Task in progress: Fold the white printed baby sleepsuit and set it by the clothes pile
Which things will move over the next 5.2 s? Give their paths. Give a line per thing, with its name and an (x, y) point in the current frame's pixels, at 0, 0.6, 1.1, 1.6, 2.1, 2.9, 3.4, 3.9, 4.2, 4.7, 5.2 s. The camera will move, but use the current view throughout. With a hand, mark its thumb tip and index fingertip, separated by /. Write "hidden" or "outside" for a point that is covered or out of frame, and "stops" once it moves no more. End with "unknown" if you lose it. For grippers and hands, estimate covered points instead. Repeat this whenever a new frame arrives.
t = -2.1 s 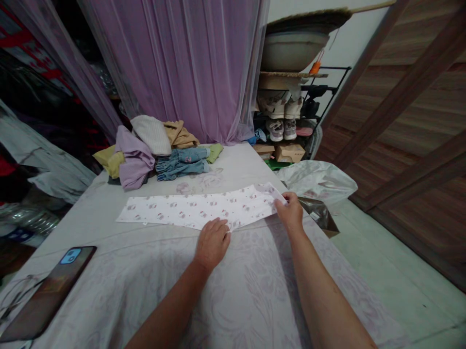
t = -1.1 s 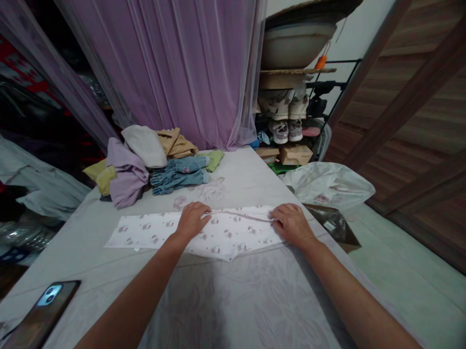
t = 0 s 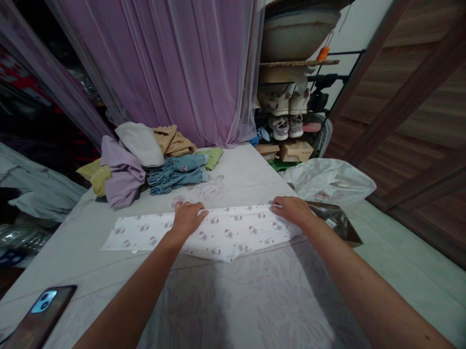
white printed baby sleepsuit: (211, 232) (214, 230) (215, 230) (208, 205) (208, 219) (207, 216) (202, 216) (202, 211) (203, 218) (208, 220) (208, 217)
left hand: (206, 211)/(202, 212) (165, 217)/(162, 214) (137, 225)/(136, 220) (120, 203)/(119, 200) (116, 246)/(123, 244) (115, 244)/(122, 239) (186, 233)/(191, 225) (223, 230)/(224, 216) (231, 231)/(236, 220) (224, 193)/(225, 193) (229, 195)/(224, 195)
right hand: (272, 206)/(274, 205) (274, 207)/(274, 208) (280, 208)/(278, 210) (281, 185)/(280, 182) (290, 223)/(283, 220) (280, 205)/(283, 210) (275, 212)/(281, 213) (282, 206)/(290, 192) (263, 224)/(254, 223) (252, 234)/(248, 234) (253, 230)/(251, 234)

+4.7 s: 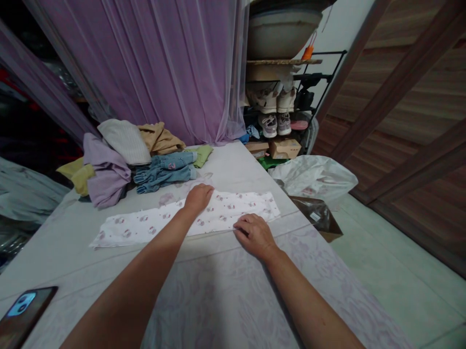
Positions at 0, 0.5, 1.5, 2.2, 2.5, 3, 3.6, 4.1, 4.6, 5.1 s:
left hand: (211, 191)/(212, 191) (216, 194)/(213, 193) (230, 210)/(231, 203) (228, 234)/(231, 224) (228, 236)/(233, 226) (226, 235)/(230, 224) (207, 206)/(211, 205) (208, 189)/(207, 192) (212, 194)/(211, 196) (213, 192)/(210, 196)
right hand: (237, 230)/(234, 230) (238, 226)/(236, 231) (251, 214)/(249, 217) (225, 195)/(228, 188) (226, 192)/(228, 192) (232, 216)/(227, 212) (272, 206)/(276, 203) (271, 208)/(272, 205) (271, 208)/(272, 205) (269, 208)/(271, 208)

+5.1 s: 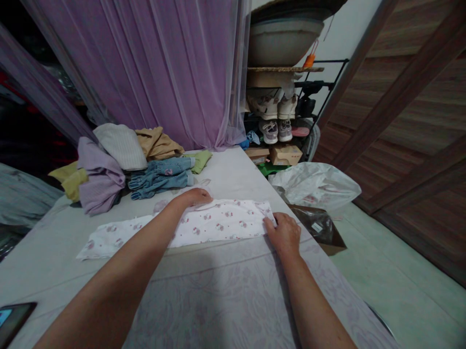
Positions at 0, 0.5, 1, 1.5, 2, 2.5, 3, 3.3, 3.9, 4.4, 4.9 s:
left hand: (210, 200)/(207, 203) (209, 196)/(209, 197) (203, 206)/(208, 202) (216, 221)/(217, 210) (218, 225)/(219, 210) (194, 231)/(198, 221) (180, 241)/(185, 239) (180, 243)/(181, 242) (178, 236)/(180, 240) (187, 200)/(191, 200) (196, 203)/(194, 205)
right hand: (268, 219)/(271, 219) (270, 217)/(272, 215) (268, 215)/(268, 209) (244, 234)/(242, 237) (246, 236)/(243, 239) (232, 235)/(230, 237) (232, 237)/(229, 236) (230, 233)/(228, 235) (218, 240)/(215, 239) stops

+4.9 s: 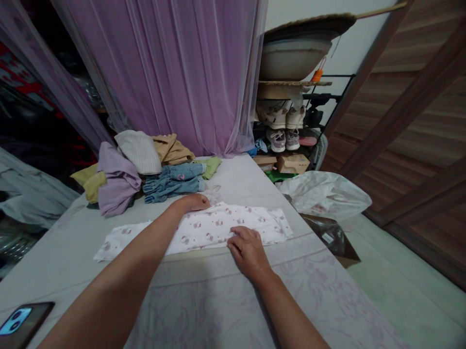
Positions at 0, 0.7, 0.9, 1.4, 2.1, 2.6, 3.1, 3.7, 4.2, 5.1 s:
left hand: (208, 208)/(206, 211) (209, 211)/(206, 211) (208, 208)/(208, 209) (204, 217)/(206, 212) (228, 245)/(229, 246) (225, 257)/(229, 249) (168, 254)/(172, 246) (129, 256)/(141, 249) (114, 256)/(122, 249) (99, 269)/(118, 254)
right hand: (230, 243)/(229, 246) (233, 247)/(231, 250) (234, 249)/(232, 253) (248, 246)/(241, 243) (281, 238)/(277, 238) (286, 242)/(282, 241) (246, 257)/(242, 256) (213, 248)/(210, 247) (213, 251)/(211, 253) (211, 265)/(206, 257)

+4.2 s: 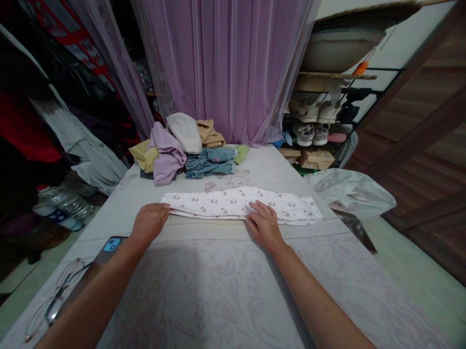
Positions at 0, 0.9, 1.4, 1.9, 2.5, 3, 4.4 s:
left hand: (169, 213)/(171, 210) (159, 221)/(169, 213) (190, 209)/(191, 203) (190, 212)/(187, 200) (249, 222)/(251, 220) (260, 227)/(264, 224) (270, 207)/(271, 199)
right hand: (248, 219)/(246, 221) (247, 230)/(241, 224) (237, 210)/(232, 203) (253, 209)/(253, 199) (273, 198)/(268, 193) (262, 189)/(263, 190) (279, 218)/(273, 210)

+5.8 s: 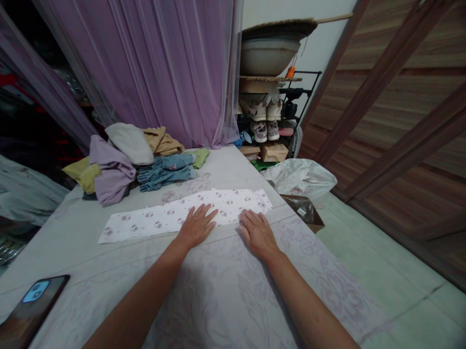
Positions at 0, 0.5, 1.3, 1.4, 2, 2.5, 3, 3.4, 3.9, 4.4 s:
left hand: (213, 224)/(217, 212) (211, 234)/(216, 222) (194, 238)/(193, 225) (193, 237)/(192, 224) (194, 238)/(192, 224) (196, 237)/(197, 226) (215, 226)/(214, 227) (213, 223)/(212, 226) (218, 228)/(217, 225) (229, 236)/(232, 224)
right hand: (240, 228)/(237, 217) (237, 232)/(237, 221) (240, 222)/(238, 223) (240, 222)/(237, 223) (240, 220)/(240, 223) (241, 222)/(241, 225) (241, 221)/(240, 224) (241, 221)/(241, 224) (241, 223)/(239, 224) (254, 219)/(250, 216)

